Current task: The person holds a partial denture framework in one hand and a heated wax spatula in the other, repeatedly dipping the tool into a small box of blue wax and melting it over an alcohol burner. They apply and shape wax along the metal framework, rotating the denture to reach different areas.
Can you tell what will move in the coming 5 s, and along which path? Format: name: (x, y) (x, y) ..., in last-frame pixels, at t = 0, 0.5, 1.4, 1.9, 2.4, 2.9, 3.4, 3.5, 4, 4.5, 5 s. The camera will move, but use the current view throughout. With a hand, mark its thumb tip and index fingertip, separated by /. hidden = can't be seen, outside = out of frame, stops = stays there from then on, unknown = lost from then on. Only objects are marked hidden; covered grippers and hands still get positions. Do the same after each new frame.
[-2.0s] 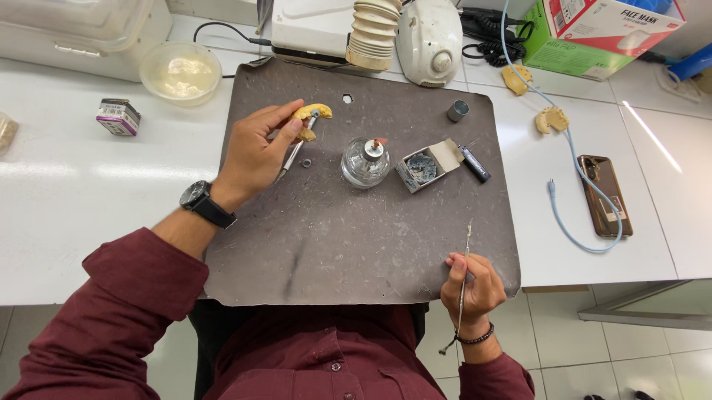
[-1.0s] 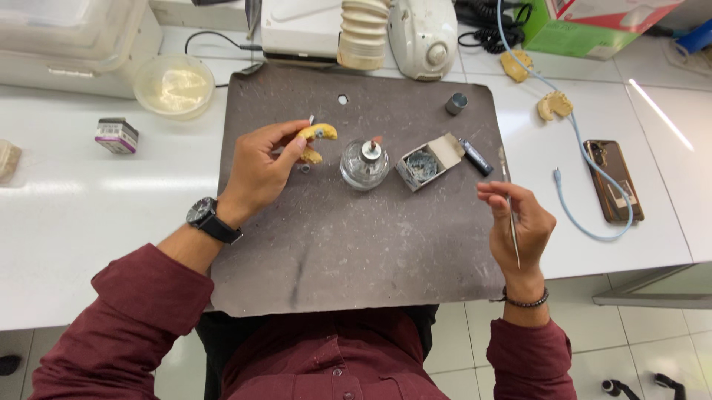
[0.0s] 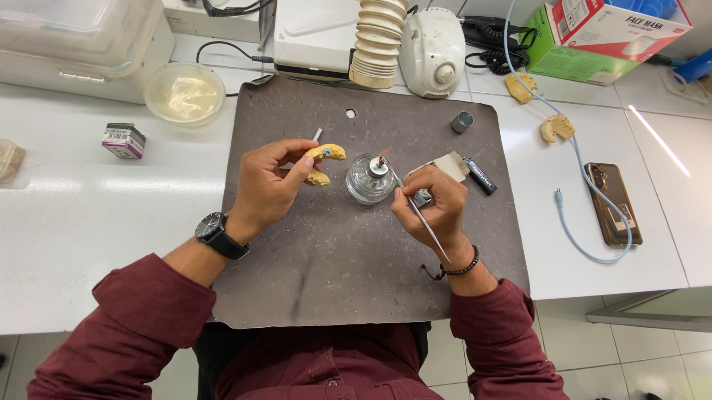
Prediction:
yellow dental cast: (324, 153) (323, 155) (321, 152) (322, 154) (332, 163) (345, 180) (343, 191) (344, 198) stops
metal wax spatula: (416, 209) (416, 205) (483, 176) (483, 171) (496, 166) (421, 221) (416, 240) (414, 249) stops
left hand: (311, 156)/(318, 145) (310, 158)/(316, 144) (308, 154)/(314, 141) (310, 156)/(315, 143) (319, 165)/(329, 155) (333, 188)/(340, 173) (334, 197)/(339, 184) (335, 204)/(339, 191) (334, 209)/(338, 197) stops
right hand: (399, 190)/(411, 191) (398, 186)/(406, 185) (451, 169)/(464, 173) (443, 163)/(462, 170) (470, 152)/(473, 147) (389, 190)/(399, 201) (381, 207)/(390, 219) (383, 216)/(393, 226) (384, 216)/(394, 230) (379, 219)/(390, 230) (379, 220)/(389, 229)

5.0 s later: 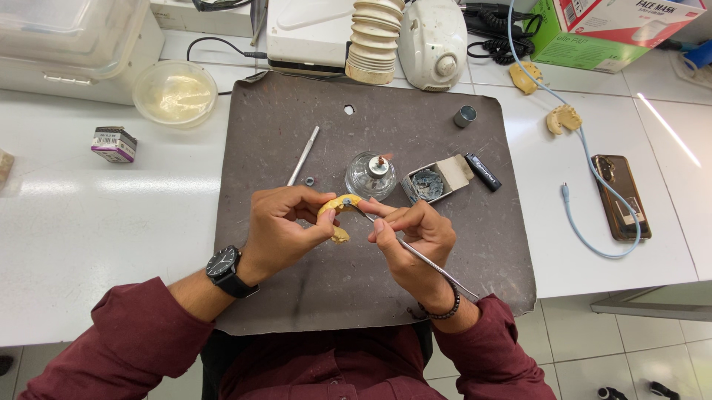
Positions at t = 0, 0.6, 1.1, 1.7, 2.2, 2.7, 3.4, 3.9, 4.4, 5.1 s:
yellow dental cast: (340, 202) (341, 203) (331, 190) (333, 183) (331, 183) (328, 182) (328, 180) (328, 181) (339, 187) (343, 188)
metal wax spatula: (416, 251) (416, 252) (432, 219) (422, 206) (423, 207) (496, 175) (485, 172) (484, 169) (488, 194) (418, 235)
left hand: (335, 210)/(336, 197) (334, 210)/(335, 197) (317, 187)/(324, 182) (319, 185)/(327, 175) (318, 184)/(325, 175) (314, 184)/(320, 172) (315, 181)/(321, 170) (316, 182)/(322, 171) (325, 190)/(332, 179) (335, 201)/(335, 180)
right hand: (380, 220)/(391, 229) (380, 219)/(390, 229) (407, 191)/(415, 190) (400, 184)/(406, 177) (400, 184)/(405, 178) (459, 173)/(460, 162) (450, 169)/(454, 167) (451, 166)/(455, 168) (452, 186)/(457, 182) (383, 204)/(394, 211)

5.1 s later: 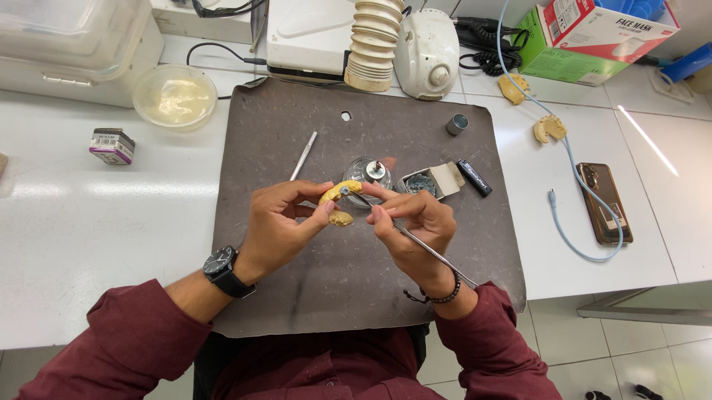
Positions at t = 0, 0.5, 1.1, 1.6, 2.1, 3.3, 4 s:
metal wax spatula: (413, 238) (409, 240) (409, 243) (410, 245) (409, 243) (442, 238) (418, 215)
left hand: (332, 205)/(332, 184) (330, 205)/(332, 186) (332, 206)/(334, 187) (331, 207)/(333, 187) (331, 207)/(333, 187) (322, 197)/(331, 187) (316, 187)/(326, 184)
right hand: (379, 208)/(390, 215) (371, 207)/(381, 217) (366, 211)/(378, 217) (370, 213)/(379, 220) (366, 211)/(375, 217) (400, 202)/(413, 202) (397, 194)/(406, 193)

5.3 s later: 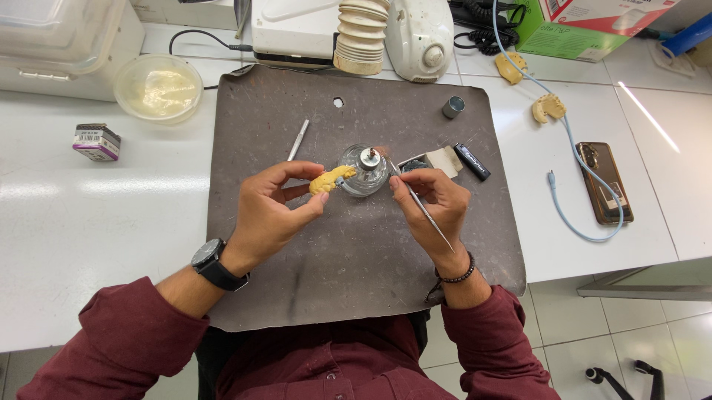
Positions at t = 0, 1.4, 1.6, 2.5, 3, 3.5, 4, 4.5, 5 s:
yellow dental cast: (330, 180) (339, 191) (337, 189) (351, 216) (350, 216) (351, 215) (349, 198) (342, 190) (336, 176)
metal wax spatula: (418, 202) (477, 188) (494, 193) (434, 251) (430, 253) (432, 252) (477, 226) (431, 211) (431, 211)
left hand: (324, 194)/(322, 169) (333, 202)/(333, 179) (333, 205)/(333, 179) (346, 232)/(352, 207) (345, 232)/(351, 208) (345, 231)/(351, 207) (338, 203)/(342, 191) (329, 195)/(335, 184) (316, 171)/(322, 164)
right hand: (394, 179)/(402, 176) (446, 173)/(453, 173) (460, 176)/(463, 171) (398, 229)/(410, 239) (394, 229)/(404, 239) (396, 229)/(408, 237) (452, 199)/(464, 201) (414, 188)/(423, 185) (414, 185)/(421, 182)

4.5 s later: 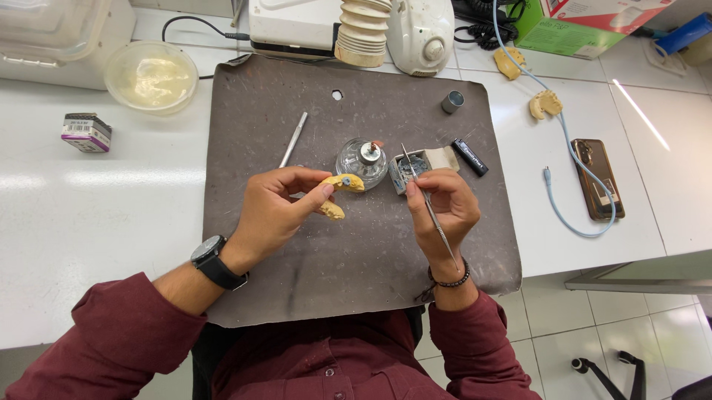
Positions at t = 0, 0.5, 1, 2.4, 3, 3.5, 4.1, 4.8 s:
yellow dental cast: (340, 184) (334, 170) (331, 165) (329, 171) stops
metal wax spatula: (429, 207) (429, 207) (428, 205) (410, 195) (409, 195) (461, 174) (476, 153) (469, 150)
left hand: (328, 189)/(333, 178) (315, 165)/(319, 158) (325, 183)/(314, 139) (335, 198)/(330, 151) (330, 196)/(328, 150) stops
right hand: (412, 183)/(421, 180) (412, 180)/(420, 177) (411, 181)/(418, 179) (392, 181)/(395, 170) (390, 182)/(394, 171) (443, 170)/(448, 156) (440, 154)/(446, 152) (434, 148)/(441, 153)

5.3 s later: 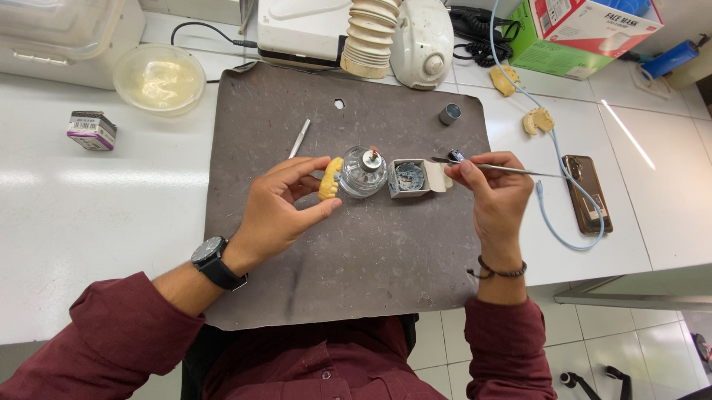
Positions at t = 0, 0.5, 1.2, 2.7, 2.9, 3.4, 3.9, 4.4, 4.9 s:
yellow dental cast: (330, 179) (341, 217) (340, 222) (341, 213) (336, 205) (332, 199) (331, 201) (326, 200) (325, 200)
metal wax spatula: (498, 168) (422, 240) (412, 261) (448, 221) (419, 206) (411, 204) (406, 202) (440, 184) (471, 164)
left hand: (337, 204)/(333, 158) (339, 232)/(358, 201) (339, 232)/(356, 209) (337, 223)/(353, 198) (334, 215)/(348, 188) (331, 211)/(341, 183) (330, 212)/(340, 185) (327, 213)/(336, 185) (323, 212)/(333, 185)
right hand: (467, 161)/(473, 157) (389, 226)/(388, 220) (375, 238)/(386, 246) (415, 194)/(423, 189) (397, 179)/(402, 174) (391, 179)/(399, 176) (387, 179)/(395, 177) (417, 176)/(424, 164) (434, 163)/(439, 161)

